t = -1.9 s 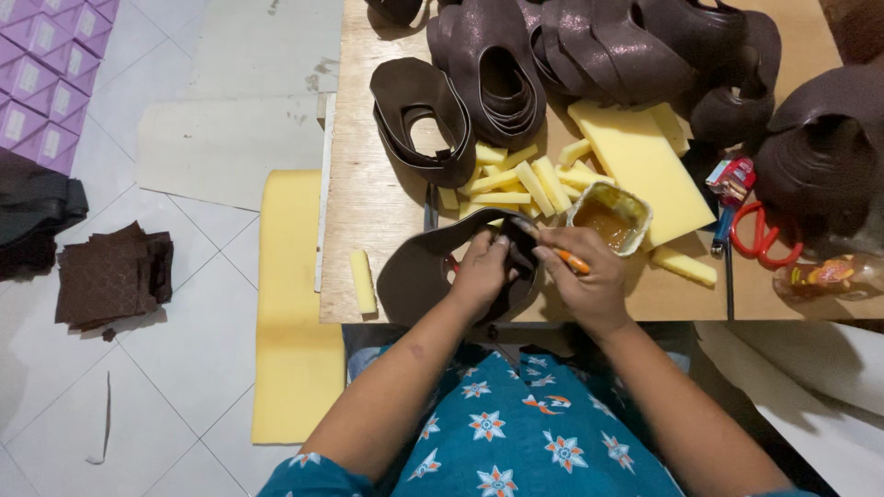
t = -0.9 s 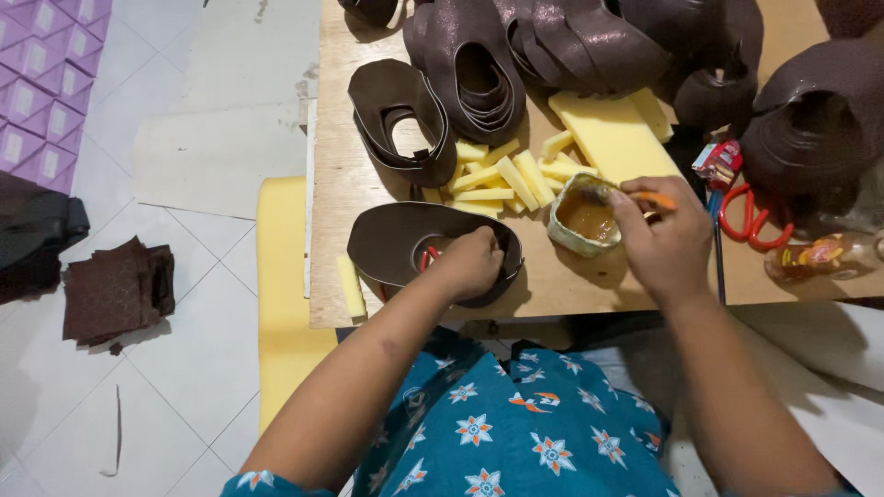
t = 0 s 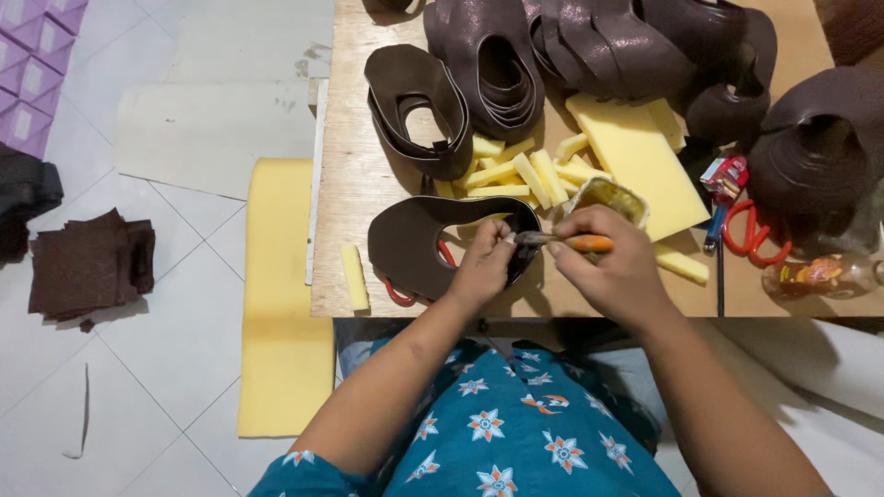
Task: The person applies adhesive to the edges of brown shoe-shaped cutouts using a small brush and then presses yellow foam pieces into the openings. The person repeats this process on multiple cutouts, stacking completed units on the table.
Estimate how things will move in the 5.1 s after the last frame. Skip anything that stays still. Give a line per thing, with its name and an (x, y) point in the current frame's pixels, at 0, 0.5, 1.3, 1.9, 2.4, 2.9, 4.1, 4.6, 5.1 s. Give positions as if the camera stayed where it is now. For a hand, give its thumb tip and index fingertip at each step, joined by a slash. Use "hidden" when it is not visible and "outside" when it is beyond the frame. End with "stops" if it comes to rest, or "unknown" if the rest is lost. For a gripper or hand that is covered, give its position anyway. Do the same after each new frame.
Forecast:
small orange-handled glue brush: (564, 242) (551, 258) (568, 245) (544, 274) (562, 246) (554, 263) (468, 231) (685, 205) (710, 211)
brown shoe-shaped leather cutout: (449, 248) (452, 248) (451, 229) (444, 235) (438, 242) (430, 267) (461, 222) (459, 212) (476, 221)
left hand: (513, 238)/(510, 238) (509, 236)/(509, 224) (510, 232)/(503, 231) (499, 226)/(488, 233) (499, 246)/(487, 252) (523, 262)/(532, 218) (376, 228)/(377, 219) (352, 266)/(387, 244) (373, 266)/(378, 231)
right hand: (558, 250)/(568, 234) (544, 266)/(546, 252) (558, 253)/(560, 247) (537, 282)/(544, 273) (545, 249)/(553, 244) (540, 270)/(546, 259) (469, 234)/(458, 221) (695, 205)/(708, 195) (694, 220)/(706, 211)

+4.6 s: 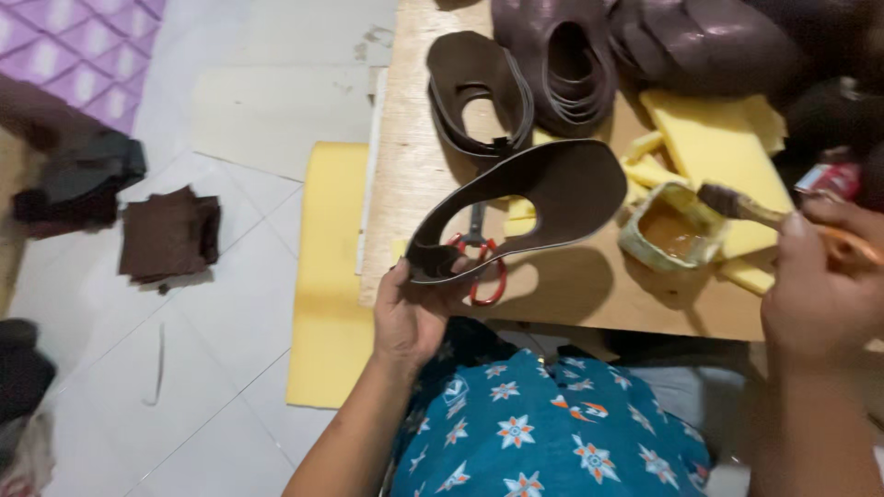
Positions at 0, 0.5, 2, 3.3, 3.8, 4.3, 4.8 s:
small orange-handled glue brush: (780, 221) (812, 229) (517, 262) (601, 277) (604, 265) (579, 245) (603, 243)
brown shoe-shaped leather cutout: (514, 211) (532, 222) (507, 230) (503, 238) (512, 192) (472, 216) (499, 208)
left hand: (401, 261)/(438, 240) (422, 262)/(429, 226) (435, 270)/(424, 222) (487, 301)/(441, 241) (518, 309)/(473, 237) (537, 280)/(520, 272) (543, 246)/(536, 248)
right hand: (793, 222)/(812, 210) (790, 238)/(806, 229) (524, 279)/(516, 262) (606, 265)/(601, 263) (567, 268)/(566, 267) (549, 255)/(552, 245) (577, 251)/(576, 246)

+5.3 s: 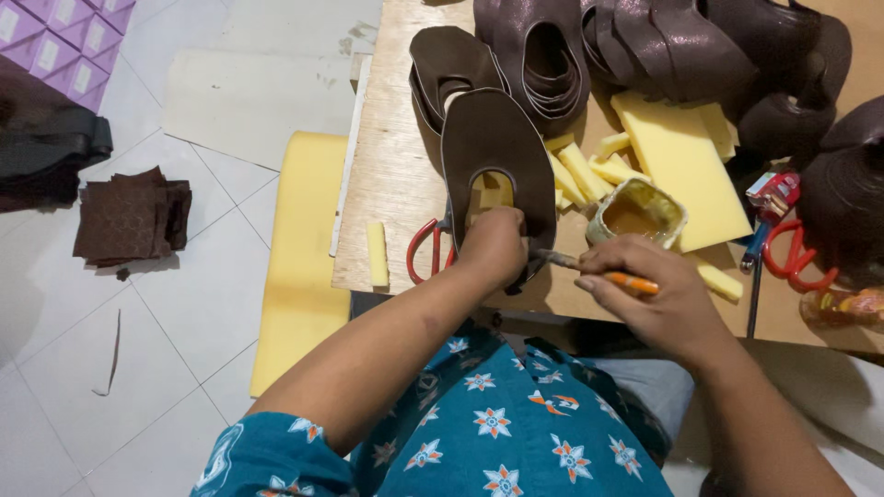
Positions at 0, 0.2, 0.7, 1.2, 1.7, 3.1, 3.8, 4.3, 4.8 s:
small orange-handled glue brush: (594, 271) (571, 285) (570, 289) (662, 234) (719, 218) (568, 285) (564, 285) (572, 269) (569, 259)
brown shoe-shaped leather cutout: (497, 184) (502, 187) (515, 189) (513, 194) (515, 195) (514, 193) (512, 194) (462, 207) (453, 215)
left hand: (523, 236)/(520, 234) (515, 241)/(522, 237) (522, 242)/(523, 238) (521, 240)/(524, 232) (521, 240)/(524, 235) (533, 243)/(528, 243) (536, 244)/(528, 244) (523, 223)/(528, 215) (503, 217)/(508, 199)
right hand: (586, 287)/(590, 275) (565, 301)/(563, 284) (560, 301)/(563, 289) (649, 245)/(660, 233) (699, 231)/(709, 226) (557, 293)/(558, 279) (554, 286)/(558, 276) (553, 267)/(558, 257) (547, 248)/(554, 247)

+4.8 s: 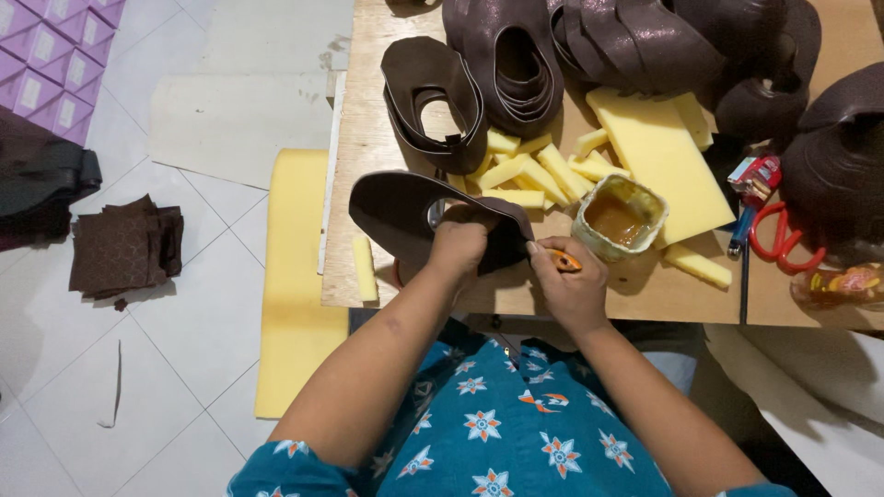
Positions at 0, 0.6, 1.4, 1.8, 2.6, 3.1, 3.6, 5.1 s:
small orange-handled glue brush: (557, 258) (558, 267) (579, 241) (627, 261) (564, 283) (562, 264) (555, 268) (578, 216)
brown shoe-shaped leather cutout: (439, 222) (437, 219) (455, 188) (474, 221) (470, 225) (464, 222) (460, 223) (457, 236)
left hand: (490, 220)/(493, 202) (485, 219)/(493, 219) (515, 206)/(511, 195) (524, 228)/(524, 232) (514, 231)/(521, 232) (507, 218)/(505, 221) (503, 215)/(508, 202) (510, 226)/(508, 228)
right hand: (534, 249)/(541, 247) (552, 271)/(558, 267) (563, 243)/(570, 235) (620, 256)/(624, 252) (562, 291)/(565, 280) (546, 261)/(559, 257) (547, 258)/(552, 269) (576, 214)/(573, 212)

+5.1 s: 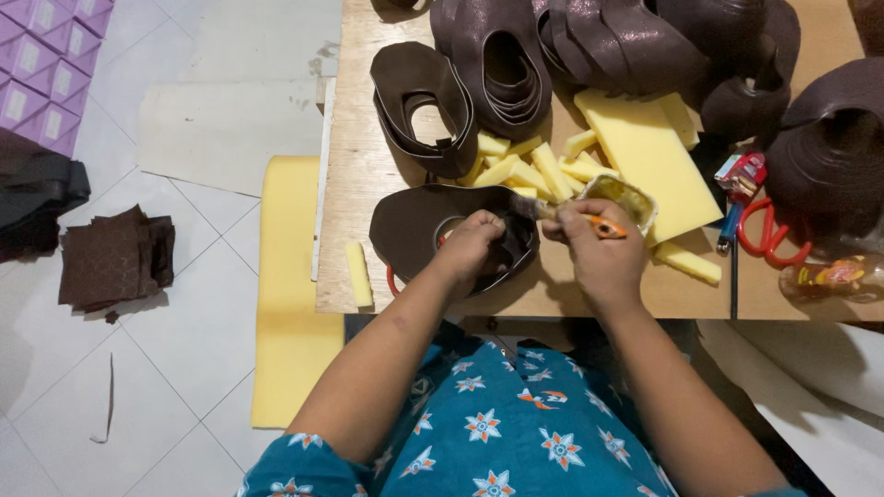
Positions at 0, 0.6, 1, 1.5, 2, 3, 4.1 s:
small orange-handled glue brush: (569, 217) (558, 230) (559, 205) (553, 231) (872, 17) (448, 162) (578, 263)
brown shoe-shaped leather cutout: (450, 239) (449, 241) (473, 242) (493, 247) outside outside outside
brown shoe-shaped leather cutout: (421, 105) (421, 105) (421, 105) (421, 105) (421, 105) (421, 99) (473, 151)
left hand: (503, 228)/(501, 230) (502, 226)/(507, 232) (516, 254)/(515, 257) (538, 274)/(536, 270) (530, 258)/(521, 241) (533, 274)/(540, 247) (525, 255)/(539, 256)
right hand: (567, 214)/(564, 213) (549, 234)/(549, 223) (562, 216)/(552, 202) (548, 239)/(548, 227) (812, 23)/(824, 21) (441, 166)/(437, 143) (555, 257)/(547, 235)

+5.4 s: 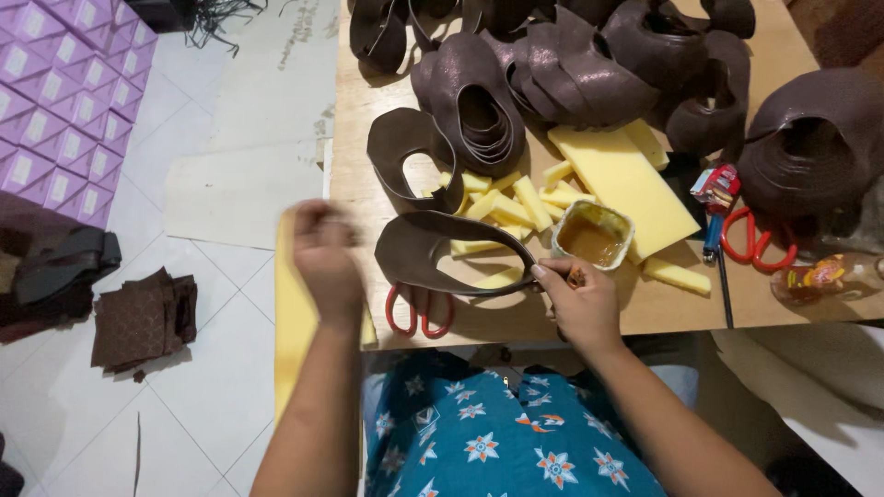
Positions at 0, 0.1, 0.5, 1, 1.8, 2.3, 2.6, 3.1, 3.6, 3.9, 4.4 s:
small orange-handled glue brush: (569, 280) (566, 277) (575, 275) (579, 251) (614, 231) (635, 247) (519, 267) (536, 268) (561, 272) (534, 273) (615, 229)
brown shoe-shaped leather cutout: (453, 254) (445, 262) (447, 263) (456, 288) (455, 288) (455, 288) (450, 288) (454, 287) stops
left hand: (338, 221)/(336, 212) (468, 258)/(469, 245) (531, 279)/(518, 272) (499, 283)/(497, 262) (501, 278)/(492, 241) (502, 282)/(490, 237) (500, 283)/(488, 233) (503, 287)/(495, 230) (504, 297)/(503, 238) (500, 287)/(494, 227) (500, 290)/(502, 242)
right hand: (540, 270)/(540, 267) (537, 272)/(536, 264) (544, 272)/(550, 264) (564, 250)/(564, 241) (597, 243)/(609, 229) (622, 249)/(623, 237) (506, 278)/(512, 260) (524, 274)/(530, 262) (549, 272)/(549, 275) (528, 284)/(530, 268) (600, 231)/(613, 226)

